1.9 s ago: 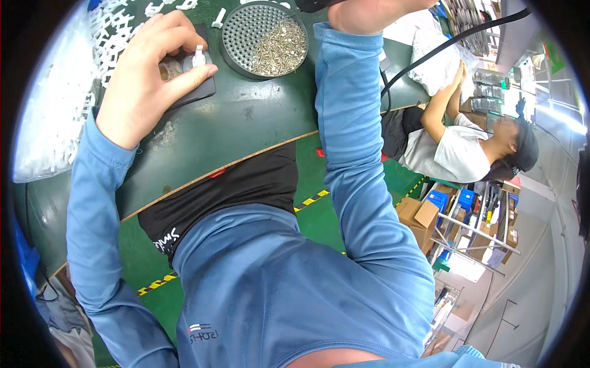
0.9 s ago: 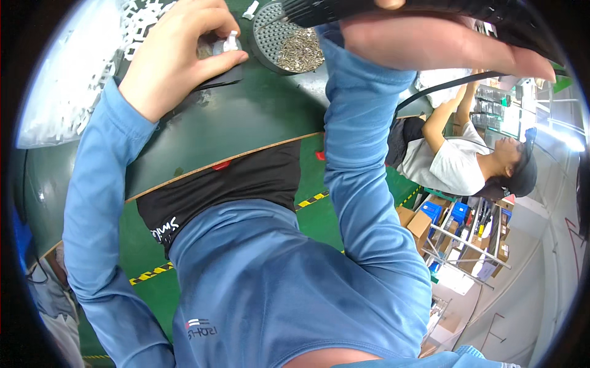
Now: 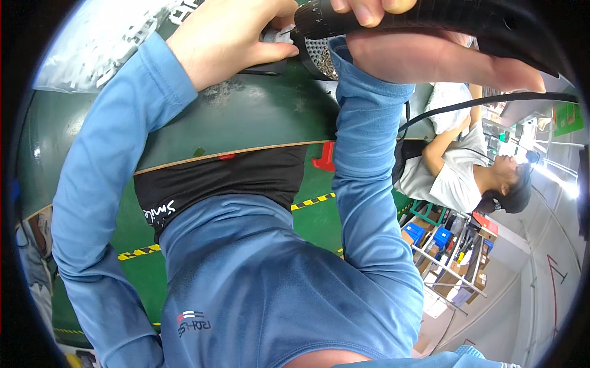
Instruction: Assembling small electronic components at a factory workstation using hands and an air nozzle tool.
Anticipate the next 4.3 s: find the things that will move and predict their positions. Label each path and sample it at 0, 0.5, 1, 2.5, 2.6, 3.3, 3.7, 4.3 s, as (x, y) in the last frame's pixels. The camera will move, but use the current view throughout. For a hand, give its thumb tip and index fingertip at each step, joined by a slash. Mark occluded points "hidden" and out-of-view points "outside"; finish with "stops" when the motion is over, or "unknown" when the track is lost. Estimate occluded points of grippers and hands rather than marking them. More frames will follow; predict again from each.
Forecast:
black electric screwdriver: (433, 14) (439, 4) (446, 1) (462, 39) (455, 47) outside stops
left hand: (285, 48)/(276, 25) (290, 43)/(285, 19) (298, 39)/(306, 13) unknown

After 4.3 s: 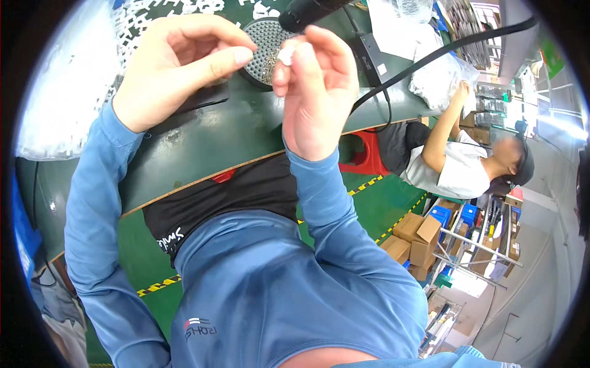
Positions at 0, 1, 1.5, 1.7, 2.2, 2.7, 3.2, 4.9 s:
small round white cap: (286, 56) (241, 49) (228, 61) (219, 66) (217, 70) stops
white plastic clip: hidden hidden hidden hidden hidden (220, 39) (232, 50) (213, 65)
left hand: (240, 55)/(248, 50) (226, 34)/(230, 51) (195, 5)/(192, 4) (156, 15)/(149, 13) (152, 21)/(146, 18) (223, 28)/(213, 7) (213, 13)/(206, 6) (206, 47)/(200, 49)
right hand: (299, 51)/(312, 29) (226, 63)/(246, 39) (220, 79)/(230, 52) (214, 85)/(221, 62) (217, 66)/(224, 61) (200, 70)/(219, 19) (220, 68)/(227, 40) outside

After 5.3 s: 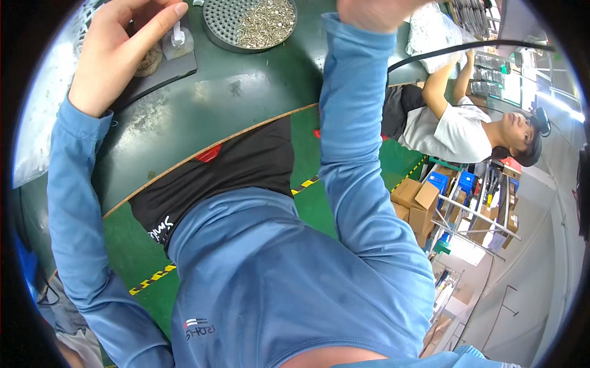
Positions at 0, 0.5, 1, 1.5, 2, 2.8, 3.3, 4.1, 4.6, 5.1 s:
black electric screwdriver: outside (412, 42) outside outside outside outside (190, 28) (193, 19) (250, 2) (410, 51)
white plastic clip: (177, 34) (177, 34) (177, 34) (177, 34) (177, 34) (177, 34) (172, 47) (181, 33) (172, 36) (159, 35)
small metal screw: hidden hidden hidden (191, 1) (191, 3) (179, 31) hidden hidden hidden hidden
left hand: (179, 7)/(173, 11) (181, 8)/(174, 14) (184, 23)/outside (187, 5)/outside (196, 9)/(191, 3) (187, 54)/(187, 5) (176, 60)/(166, 38) (174, 47)/(176, 21) (165, 42)/(157, 24) (164, 48)/(158, 35)
right hand: outside (435, 95)/(378, 6) unknown

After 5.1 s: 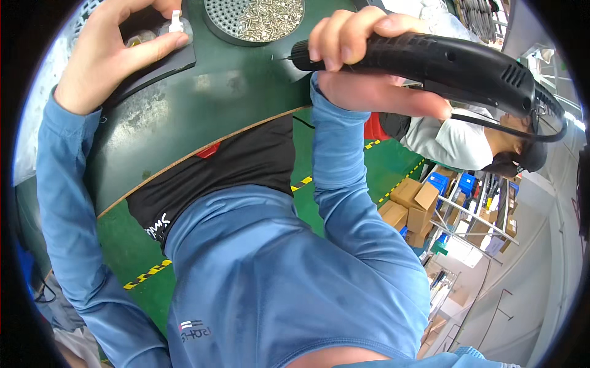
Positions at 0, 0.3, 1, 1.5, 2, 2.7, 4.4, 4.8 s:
black electric screwdriver: (429, 63) (440, 57) outside outside outside outside outside outside
white plastic clip: (176, 22) (195, 21) (192, 35) (192, 35) (196, 27) (198, 26) hidden hidden
left hand: (180, 36)/(175, 22) (195, 38)/(192, 4) (203, 14)/(199, 1) (208, 32)/outside (204, 40)/outside (214, 31)/outside outside outside
right hand: (444, 135)/(399, 33) (467, 126)/(418, 14) unknown

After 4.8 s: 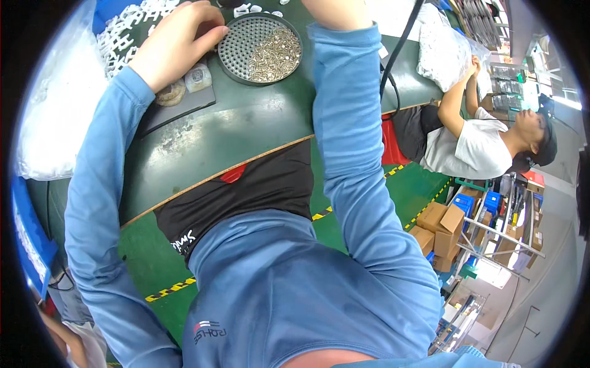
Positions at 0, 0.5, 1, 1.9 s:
small round white cap: hidden hidden (257, 83) (203, 71)
left hand: (215, 32)/(211, 23) (215, 34)/(210, 27) (187, 6)/(179, 8) (219, 31)/(217, 26)
right hand: outside (290, 13)/(287, 3) (263, 83)/(259, 69) (204, 68)/(205, 60)

